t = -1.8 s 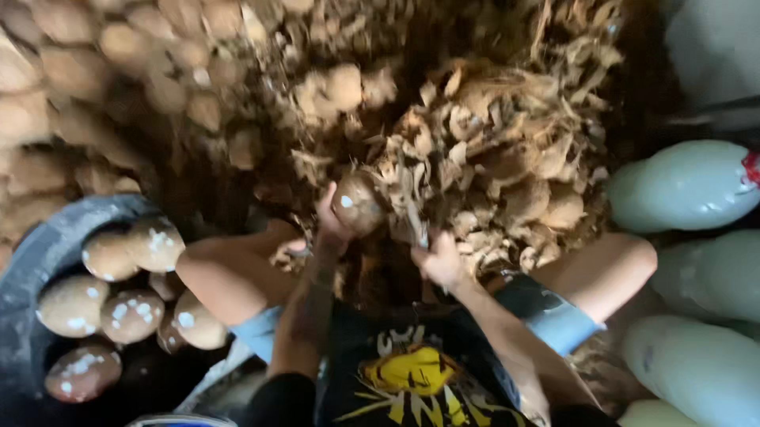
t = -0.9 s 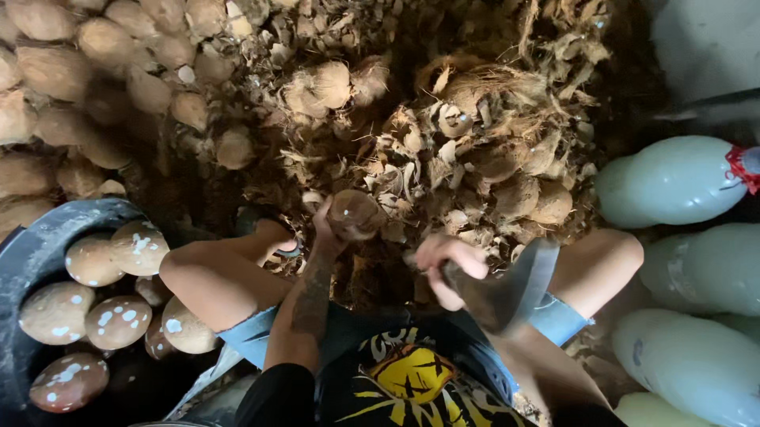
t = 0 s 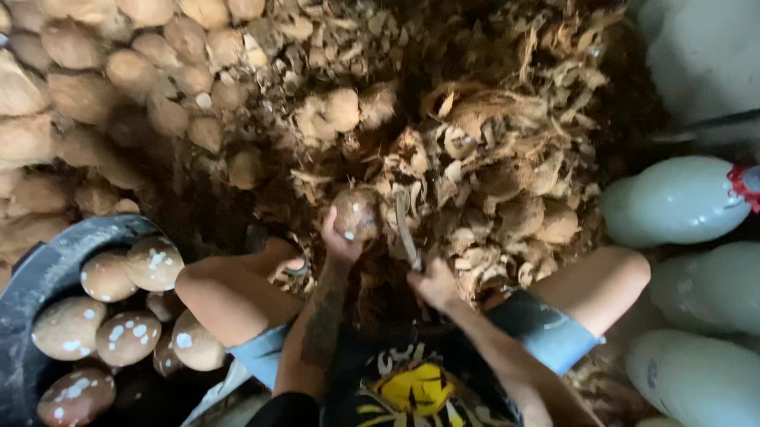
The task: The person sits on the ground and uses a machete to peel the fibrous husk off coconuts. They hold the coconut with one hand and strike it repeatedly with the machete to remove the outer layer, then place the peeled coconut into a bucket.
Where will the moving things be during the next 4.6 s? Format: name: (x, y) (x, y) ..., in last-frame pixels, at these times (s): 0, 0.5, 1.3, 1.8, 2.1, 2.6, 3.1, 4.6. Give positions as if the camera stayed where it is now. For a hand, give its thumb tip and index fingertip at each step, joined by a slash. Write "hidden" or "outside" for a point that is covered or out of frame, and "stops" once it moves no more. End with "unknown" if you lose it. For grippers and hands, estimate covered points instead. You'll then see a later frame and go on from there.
curved machete: (407, 235) (400, 244) (480, 244) (443, 208) (396, 249) (415, 253) (471, 222) (397, 242)
brown coconut with many white spots: (356, 216) (358, 217) (360, 227) (352, 218) (354, 218) (359, 221) (369, 232) (359, 221)
left hand: (365, 212)/(339, 195) (341, 202)/(349, 199) (341, 203)/(357, 206) (323, 200)/(348, 203) (326, 200)/(350, 201) (343, 195)/(360, 198) (360, 196)/(365, 218) (342, 198)/(355, 204)
right hand: (406, 280)/(414, 287) (401, 285)/(408, 290) (412, 276)/(417, 269) (421, 270)/(426, 278) (398, 288)/(408, 278) (411, 290)/(415, 288) (428, 273)/(428, 287) (408, 291)/(409, 293)

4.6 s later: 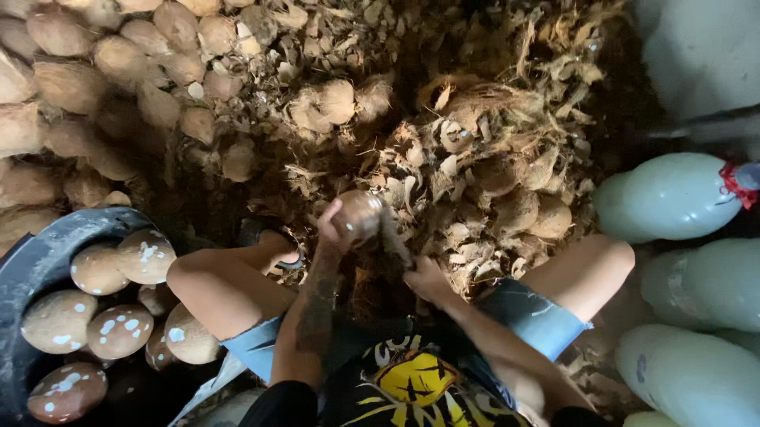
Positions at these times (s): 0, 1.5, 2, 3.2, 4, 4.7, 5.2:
curved machete: (395, 237) (442, 210) (406, 210) (423, 213) (398, 246) (422, 219) (419, 225)
brown coconut with many white spots: (357, 216) (348, 211) (361, 210) (356, 216) (360, 214) (368, 197) (364, 209)
left hand: (340, 194)/(353, 199) (319, 202)/(337, 197) (338, 193)/(359, 194) (333, 200)/(353, 195) (332, 201)/(345, 196) (325, 184)/(357, 175) (338, 188)/(356, 186)
right hand: (407, 286)/(408, 287) (416, 270)/(418, 269) (408, 270)/(415, 272) (423, 264)/(429, 262) (402, 279)/(406, 269) (423, 271)/(422, 275) (418, 270)/(424, 278)

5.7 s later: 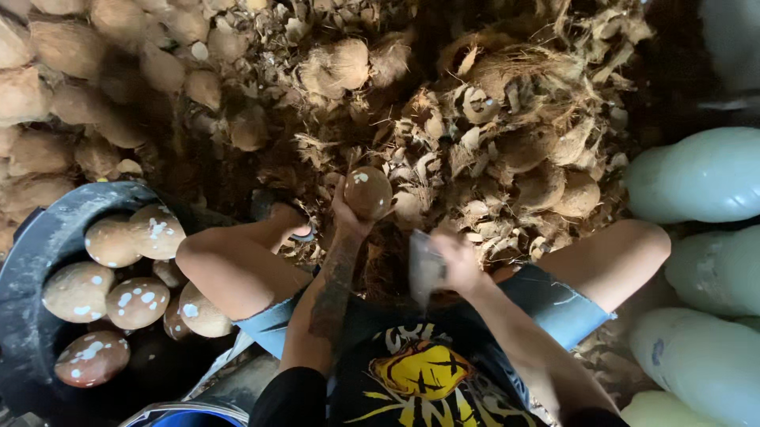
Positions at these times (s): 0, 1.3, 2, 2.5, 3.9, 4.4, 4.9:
curved machete: (424, 263) (460, 131) (457, 147) stops
brown coconut with many white spots: (367, 193) (360, 191) (348, 167) (110, 261) (145, 283) stops
left hand: (342, 177)/(366, 176) (334, 171)/(351, 172) (312, 161)/(326, 156) outside/(62, 315) (116, 167)/(171, 167) (223, 86)/(237, 111) (263, 104)/(226, 114)
right hand: (422, 265)/(422, 256) (449, 160)/(476, 144) (328, 188)/(358, 134) (139, 292)/(75, 246) (383, 98)/(382, 92) (461, 109)/(462, 108) (473, 194)/(494, 183)

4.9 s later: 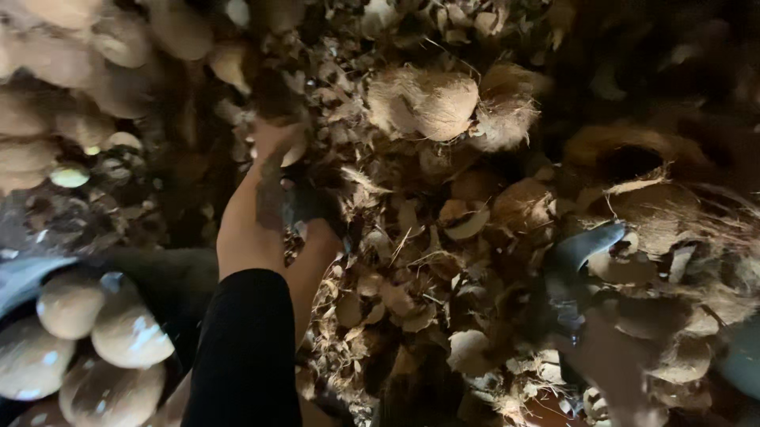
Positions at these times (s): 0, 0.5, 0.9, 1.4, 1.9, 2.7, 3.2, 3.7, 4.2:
curved machete: (564, 279) (562, 265) (596, 297) outside outside outside (573, 373) outside outside
tan fibrous coconut: (285, 140) (282, 129) (314, 131) (422, 249) (446, 326) (424, 321) (409, 319) (443, 380) outside
left hand: (308, 125)/(257, 121) (300, 136)/(259, 127) (326, 134)/(298, 103) (362, 242)/(429, 218) (438, 318)/(456, 307) (398, 298)/(421, 297) (441, 322)/(436, 312) (443, 331)/(437, 312) (447, 398)/(472, 392)
right hand: (549, 338)/(578, 327) (549, 334)/(576, 321) (563, 352)/(590, 326) outside outside outside (505, 347)/(535, 333) outside outside

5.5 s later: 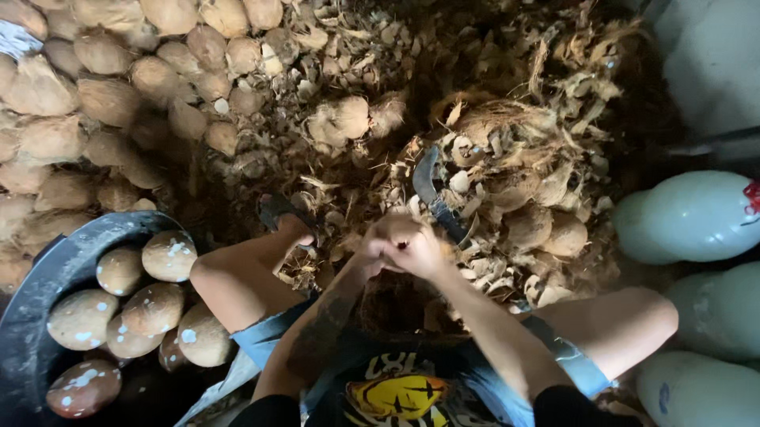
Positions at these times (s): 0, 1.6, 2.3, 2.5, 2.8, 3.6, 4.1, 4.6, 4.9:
curved machete: (430, 193) (430, 193) (430, 193) (430, 193) (430, 193) (430, 193) (437, 185) (436, 194) (478, 230)
tan fibrous coconut: (392, 241) (396, 247) (385, 240) (380, 236) (390, 253) (378, 230) (367, 229) (368, 239) (360, 236)
left hand: (412, 249)/(414, 227) (396, 241)/(383, 224) (382, 271)/(359, 227) (401, 253)/(350, 224) (363, 237)/(397, 230) (342, 225)/(371, 209) (348, 210)/(368, 213) (336, 214)/(363, 214) (332, 214)/(357, 210)
right hand: (355, 244)/(385, 253) (455, 201)/(462, 199) (413, 255)/(406, 252) (469, 217)/(466, 209) (410, 231)/(411, 237) (550, 69)/(582, 33) (437, 232)/(460, 209) (426, 248)/(434, 232) (431, 290)/(432, 291)

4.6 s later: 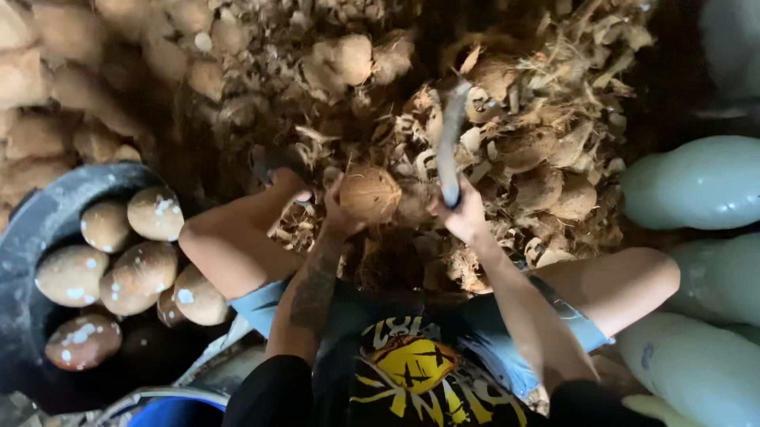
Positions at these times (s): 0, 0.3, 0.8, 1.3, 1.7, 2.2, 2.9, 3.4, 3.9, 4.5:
curved machete: (449, 152) (506, 199) (413, 229) (429, 234) (418, 232) (394, 228) (410, 241) (428, 205) (423, 206) (462, 203)
left hand: (335, 166)/(363, 168) (331, 167)/(357, 163) (340, 171)/(349, 179) (348, 171)/(363, 170) (347, 172)/(367, 162) (352, 166)/(367, 166) (351, 172)/(363, 176) (348, 171)/(373, 170) (353, 172)/(359, 169) (335, 175)/(350, 172)
right hand: (430, 207)/(439, 190) (436, 255)/(437, 257) (410, 273)/(413, 268) (412, 276)/(411, 278) (414, 272)/(418, 284) (403, 268)/(407, 270) (405, 280)/(416, 279) (424, 267)/(429, 272) (423, 265)/(428, 281) (432, 259)/(435, 268)

